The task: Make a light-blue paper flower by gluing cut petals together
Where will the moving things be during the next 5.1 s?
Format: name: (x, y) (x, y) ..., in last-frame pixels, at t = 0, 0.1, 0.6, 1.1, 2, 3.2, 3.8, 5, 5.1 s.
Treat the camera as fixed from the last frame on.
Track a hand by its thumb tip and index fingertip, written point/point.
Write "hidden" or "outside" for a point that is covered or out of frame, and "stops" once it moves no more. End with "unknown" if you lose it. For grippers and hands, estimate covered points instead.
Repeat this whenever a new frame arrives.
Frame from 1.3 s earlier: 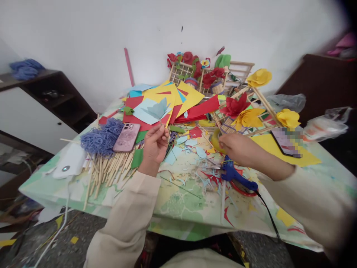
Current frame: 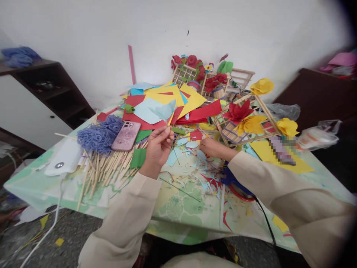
light-blue paper flower on a wire stem: (165, 113) (165, 113) (169, 114) (180, 120) (187, 124) stops
light-blue paper petal: (201, 154) (201, 154) (204, 140) (205, 132) (190, 126) (195, 123) (194, 123) stops
left hand: (171, 129)/(169, 128) (172, 129)/(169, 128) (175, 131)/(172, 130) (182, 137)/(180, 135) (189, 140)/(187, 139) stops
right hand: (199, 148)/(203, 153) (198, 149)/(203, 154) (205, 135)/(204, 134) (202, 137)/(207, 139) (188, 131)/(191, 133) (194, 127)/(196, 130) (190, 128)/(193, 129) (192, 127)/(197, 127) (193, 126)/(198, 126)

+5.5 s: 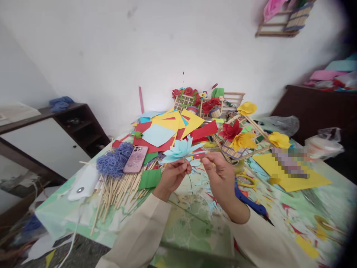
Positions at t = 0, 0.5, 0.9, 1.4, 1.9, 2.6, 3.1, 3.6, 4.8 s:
light-blue paper flower on a wire stem: (182, 151) (197, 168) (198, 169) (197, 160) (196, 157) (193, 154) (198, 154) (198, 157) (205, 163)
left hand: (188, 166)/(186, 165) (195, 174)/(192, 168) (196, 177)/(194, 173) (196, 167)/(193, 167) (194, 166)/(192, 168) (195, 165)/(193, 164) (199, 168)/(197, 167) (200, 169)/(198, 167) (201, 172)/(201, 169)
right hand: (204, 159)/(200, 160) (211, 172)/(205, 167) (216, 161)/(215, 168) (214, 173)/(215, 179) (215, 173)/(210, 174) (206, 170)/(204, 164) (208, 161)/(206, 162) (201, 165)/(200, 167) (201, 169)/(200, 163)

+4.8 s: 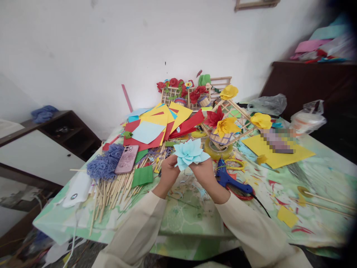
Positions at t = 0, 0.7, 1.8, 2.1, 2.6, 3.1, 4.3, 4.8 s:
light-blue paper flower on a wire stem: (190, 153) (181, 152) (187, 156) (188, 156) (186, 152) (184, 153) (188, 158) (191, 159)
left hand: (187, 162)/(187, 160) (183, 159)/(182, 155) (191, 165)/(190, 163) (191, 165)/(189, 162) (188, 163)/(187, 160) (189, 165)/(184, 162) (192, 166)/(190, 158) (192, 168)/(189, 161)
right hand: (186, 159)/(184, 154) (184, 160)/(183, 157) (196, 170)/(193, 168) (196, 170)/(192, 171) (201, 164)/(197, 163) (197, 165)/(196, 161) (197, 163)/(194, 163) (194, 167)/(190, 166)

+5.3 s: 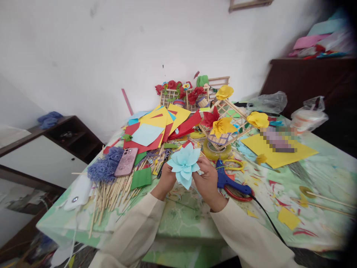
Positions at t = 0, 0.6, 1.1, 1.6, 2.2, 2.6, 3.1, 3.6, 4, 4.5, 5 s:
light-blue paper flower on a wire stem: (185, 163) (186, 162) (187, 161) (176, 154) (182, 155) (182, 156) (184, 157) (186, 156) (185, 158) (185, 156) (184, 155)
right hand: (190, 166)/(185, 169) (190, 165)/(185, 166) (190, 166)/(184, 164) (187, 170)/(182, 163) (196, 156)/(198, 149) (199, 157)/(198, 158) (192, 160)/(195, 158) (196, 159)/(192, 161) stops

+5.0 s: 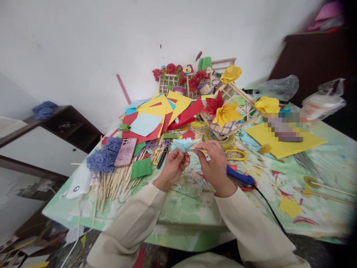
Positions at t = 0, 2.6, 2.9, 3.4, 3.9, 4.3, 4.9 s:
light-blue paper flower on a wire stem: (184, 145) (178, 150) (182, 154) (184, 153) (188, 157) (189, 157) (187, 151)
left hand: (184, 152)/(186, 158) (173, 154)/(171, 159) (178, 158)/(173, 161) (180, 156)/(177, 161) (183, 159)/(176, 167) (184, 159)/(177, 167) (179, 154)/(176, 161)
right hand: (197, 150)/(194, 149) (194, 157)/(194, 168) (199, 157)/(202, 169) (199, 155)/(202, 168) (203, 147)/(202, 157) (202, 149)/(202, 157) (202, 151)/(204, 160)

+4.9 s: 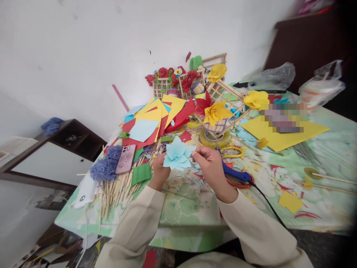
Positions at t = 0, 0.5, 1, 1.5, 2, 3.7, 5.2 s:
light-blue paper flower on a wire stem: (179, 154) (174, 151) (174, 150) (176, 149) (174, 150) (173, 150) (173, 153)
right hand: (192, 152)/(195, 162) (193, 151)/(188, 162) (185, 158)/(188, 168) (188, 159)/(192, 167) (187, 157)/(190, 170) (187, 161)/(181, 163) (182, 162)/(174, 165)

